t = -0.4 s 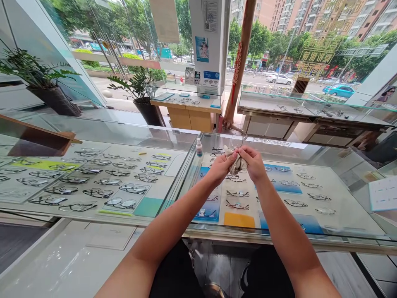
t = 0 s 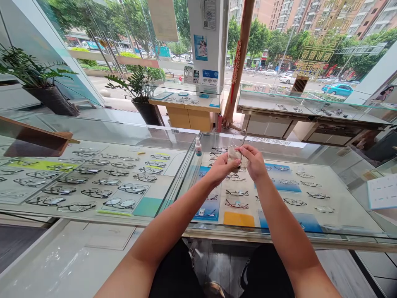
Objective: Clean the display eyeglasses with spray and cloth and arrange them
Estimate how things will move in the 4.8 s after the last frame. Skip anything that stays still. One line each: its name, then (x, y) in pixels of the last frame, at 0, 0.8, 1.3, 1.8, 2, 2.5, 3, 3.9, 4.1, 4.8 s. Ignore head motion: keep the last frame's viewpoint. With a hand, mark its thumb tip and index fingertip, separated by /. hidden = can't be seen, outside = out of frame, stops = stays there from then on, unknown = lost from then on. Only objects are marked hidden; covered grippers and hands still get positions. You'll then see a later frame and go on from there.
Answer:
thin metal-rimmed eyeglasses: (238, 155) (235, 158) (238, 156) (239, 156) (237, 156) (237, 157) (240, 152) (259, 143) stops
beige cleaning cloth: (234, 156) (232, 160) (234, 158) (235, 160) (233, 156) (232, 157) (228, 153) (242, 191) (246, 189) (249, 199)
left hand: (242, 160)/(241, 157) (234, 149)/(236, 159) (239, 157)/(239, 159) (236, 153)/(236, 159) (239, 154)/(237, 159) (239, 156)/(236, 160) (232, 146)/(233, 152) (245, 182)/(242, 180) (245, 180)/(243, 179) (247, 194)/(241, 187)
right hand: (240, 148)/(238, 151) (238, 149)/(238, 153) (240, 147)/(238, 151) (240, 147)/(239, 151) (239, 148)/(238, 152) (238, 149)/(236, 152) (254, 141)/(253, 144) (265, 139)/(262, 141) stops

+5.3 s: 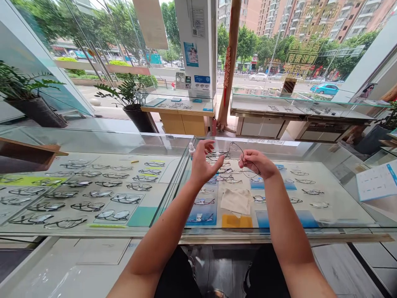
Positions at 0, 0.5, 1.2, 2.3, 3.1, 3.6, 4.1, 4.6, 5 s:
thin metal-rimmed eyeglasses: (232, 158) (232, 163) (224, 152) (237, 108) stops
left hand: (224, 156)/(217, 145) (238, 169)/(230, 149) (221, 152)/(208, 139) (227, 116)/(212, 99) (231, 117)/(210, 95) (233, 118)/(211, 95) (229, 116)/(211, 95) (227, 117)/(212, 97) (228, 117)/(216, 103)
right hand: (244, 157)/(246, 162) (241, 161)/(244, 166) (249, 143)/(240, 146) (244, 118)/(260, 100) (246, 118)/(259, 97) (246, 120)/(260, 97) (252, 121)/(259, 99) (251, 120)/(257, 99) (251, 120)/(260, 101)

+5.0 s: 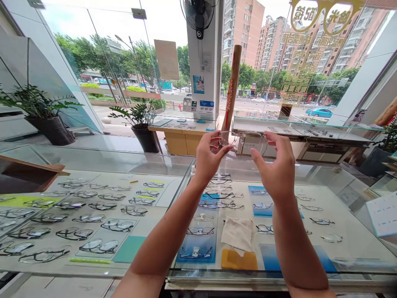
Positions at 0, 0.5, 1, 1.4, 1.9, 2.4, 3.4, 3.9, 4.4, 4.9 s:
thin metal-rimmed eyeglasses: (240, 141) (240, 142) (239, 143) (240, 142) (237, 138) (237, 138) (236, 137) (236, 138) (238, 139) (244, 154)
left hand: (233, 146)/(222, 132) (233, 147)/(224, 135) (235, 146)/(219, 132) (237, 146)/(218, 131) (229, 143)/(214, 125) (230, 144)/(214, 124) (230, 145)/(213, 125) (230, 145)/(214, 125) (233, 147)/(217, 126) (237, 159)/(230, 132)
right hand: (254, 149)/(263, 133) (255, 150)/(262, 134) (254, 151)/(257, 137) (254, 150)/(257, 137) (253, 150)/(258, 129) (250, 151)/(257, 131) (263, 139)/(259, 133) (264, 139)/(258, 135) (264, 141)/(258, 135) (249, 147)/(248, 141)

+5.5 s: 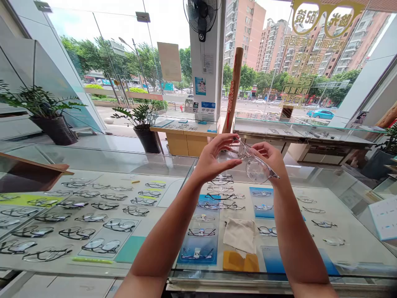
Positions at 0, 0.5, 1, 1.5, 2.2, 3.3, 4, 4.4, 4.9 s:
thin metal-rimmed eyeglasses: (247, 160) (243, 164) (242, 164) (242, 163) (237, 163) (233, 160) (225, 166) (224, 170) (224, 172)
left hand: (242, 164)/(240, 138) (243, 171)/(247, 146) (242, 173)/(246, 146) (241, 172)/(247, 146) (238, 169)/(242, 142) (231, 156)/(230, 158) (219, 165)/(221, 166) (218, 170)/(220, 171) (234, 166)/(229, 173)
right hand: (249, 149)/(251, 151) (246, 164)/(241, 150) (246, 175)/(241, 146) (245, 174)/(237, 154) (244, 163)/(242, 164) (244, 154)/(244, 156) (245, 157)/(241, 156) (243, 157)/(240, 157) (246, 160)/(241, 161)

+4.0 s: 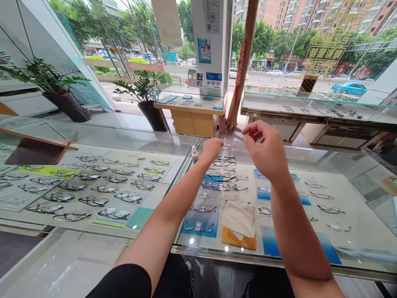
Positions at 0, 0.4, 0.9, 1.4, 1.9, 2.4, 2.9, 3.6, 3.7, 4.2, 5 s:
thin metal-rimmed eyeglasses: (227, 147) (226, 150) (225, 152) (223, 155) (223, 155) (223, 155) (225, 152) (222, 150) (214, 167) outside (157, 193)
left hand: (221, 146)/(223, 146) (220, 151)/(222, 152) (231, 149)/(225, 157) (79, 285)/(75, 297) (156, 232)/(155, 233) (220, 154)/(221, 154) (224, 152)/(223, 150) (217, 150)/(216, 150) (207, 165)/(206, 164) outside (156, 192)/(159, 193)
right hand: (247, 137)/(243, 137) (244, 137)/(241, 138) (248, 142)/(241, 143) (223, 176)/(225, 174) (276, 182)/(279, 177) (273, 180)/(282, 174) (272, 179)/(281, 173) (272, 180)/(281, 174) (272, 180)/(282, 174) stops

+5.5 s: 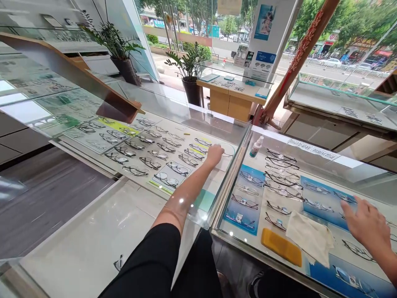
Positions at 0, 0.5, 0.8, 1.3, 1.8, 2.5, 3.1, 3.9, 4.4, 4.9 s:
dark-framed eyeglasses: (282, 156) (282, 156) (282, 156) (282, 156) (282, 156) (282, 156) (282, 156) (282, 156) (283, 156) (289, 149)
left hand: (221, 153)/(223, 155) (221, 151)/(223, 154) (222, 150)/(224, 152) (218, 148)/(219, 144) (225, 162)/(225, 156) (225, 161)/(227, 155) (203, 189)/(208, 180) (248, 242)/(244, 212) (281, 160)/(279, 156) (291, 155)/(285, 153)

